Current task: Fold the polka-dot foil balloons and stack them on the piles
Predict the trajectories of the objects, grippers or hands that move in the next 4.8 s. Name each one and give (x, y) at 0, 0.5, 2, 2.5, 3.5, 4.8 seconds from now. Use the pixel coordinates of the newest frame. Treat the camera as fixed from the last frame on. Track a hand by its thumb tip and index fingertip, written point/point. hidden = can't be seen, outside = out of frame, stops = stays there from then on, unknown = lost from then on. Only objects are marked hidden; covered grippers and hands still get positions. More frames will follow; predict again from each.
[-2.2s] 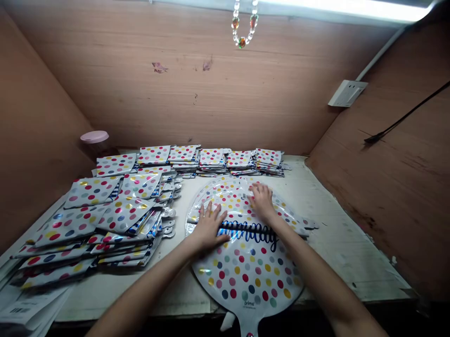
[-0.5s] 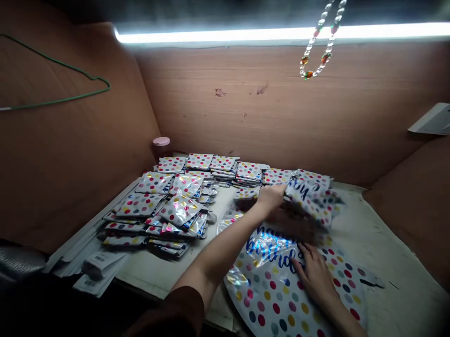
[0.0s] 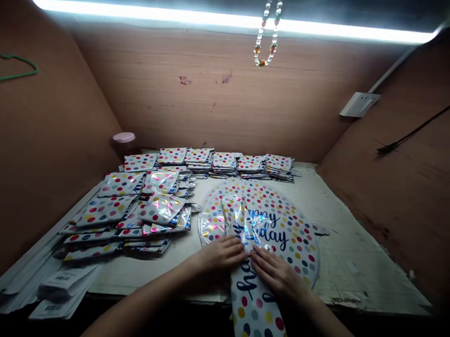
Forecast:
polka-dot foil balloon: (249, 267) (240, 233) (245, 234) (224, 234) (148, 214) (140, 210)
left hand: (236, 257)/(248, 254) (224, 238)/(221, 224) (234, 239)/(234, 223) (206, 223)/(194, 211) (128, 216)/(123, 203) (137, 220)/(128, 205)

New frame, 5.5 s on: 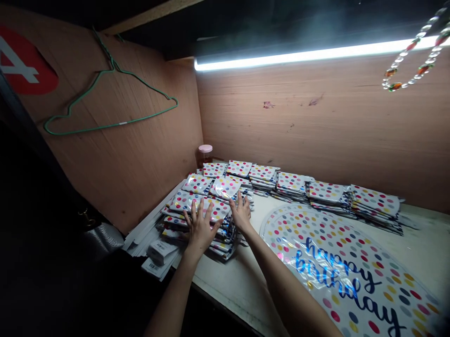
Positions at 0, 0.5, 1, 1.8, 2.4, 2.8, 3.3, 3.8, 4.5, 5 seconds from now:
polka-dot foil balloon: (336, 271) (344, 283) (346, 281) (328, 257) (332, 252) (332, 251) (324, 226) (328, 225) outside (321, 284)
left hand: (220, 218)/(213, 202) outside/(325, 332) outside (287, 251)/(283, 241) (297, 266)/(309, 246) (279, 233)/(286, 232) (286, 201)/(282, 200) (350, 243)/(345, 232) (348, 273)/(367, 283) (299, 284)/(305, 290)
right hand: (232, 199)/(240, 192) outside outside (350, 242)/(351, 242) (405, 318)/(377, 277) (449, 311)/(426, 298) (395, 238)/(392, 240) (409, 245)/(416, 243) unknown

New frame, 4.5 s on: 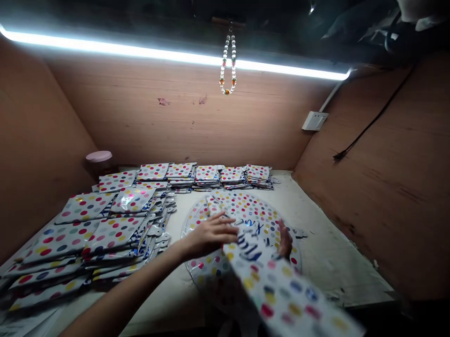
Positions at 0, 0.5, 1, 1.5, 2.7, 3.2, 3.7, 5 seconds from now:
polka-dot foil balloon: (271, 276) (227, 251) (223, 233) (224, 246) (217, 250) (158, 241) (70, 240) (66, 237)
left hand: (227, 237)/(239, 238) (211, 263)/(216, 265) (228, 244)/(230, 231) (221, 283)/(229, 248) (228, 287)/(225, 247) (151, 247)/(167, 230) (108, 251)/(118, 222) (240, 295)/(240, 301)

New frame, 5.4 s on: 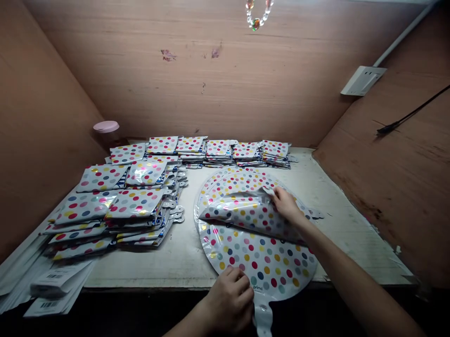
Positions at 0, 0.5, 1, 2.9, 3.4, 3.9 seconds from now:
polka-dot foil balloon: (252, 208) (253, 203) (252, 200) (249, 181) (280, 246) (244, 249)
left hand: (254, 300)/(253, 293) (155, 201)/(149, 191) (236, 220)/(237, 202) unknown
right hand: (270, 194)/(270, 199) (253, 200)/(253, 199) (271, 227)/(268, 204) (296, 177)/(301, 175) (280, 221)/(293, 208) (253, 250)/(247, 247)

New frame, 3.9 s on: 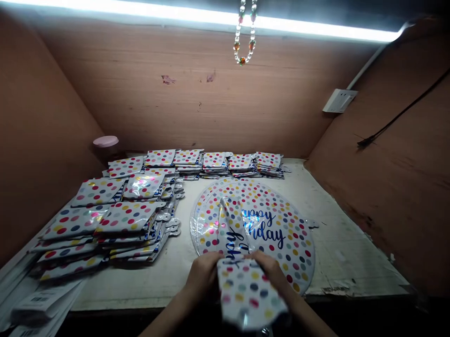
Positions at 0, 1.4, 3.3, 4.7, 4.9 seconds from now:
polka-dot foil balloon: (241, 262) (237, 246) (91, 208) (86, 207) (86, 207)
polka-dot foil balloon: (262, 232) (262, 232) (262, 232) (250, 210) (249, 212)
left hand: (220, 260)/(227, 260) (218, 253)/(222, 258) (121, 228)/(122, 207) (224, 228)/(231, 209) (203, 211)/(212, 205)

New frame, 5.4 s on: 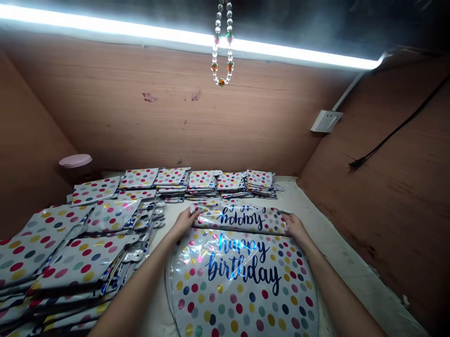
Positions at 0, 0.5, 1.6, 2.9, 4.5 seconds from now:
polka-dot foil balloon: (240, 219) (241, 213) (225, 301) (200, 279) (213, 284)
left hand: (200, 210)/(198, 210) (250, 224)/(249, 214) outside/(216, 324) (208, 306)/(209, 269) (217, 320)/(215, 261)
right hand: (283, 212)/(280, 215) (284, 211)/(285, 206) (236, 312)/(234, 319) (231, 307)/(213, 289) (233, 264)/(245, 249)

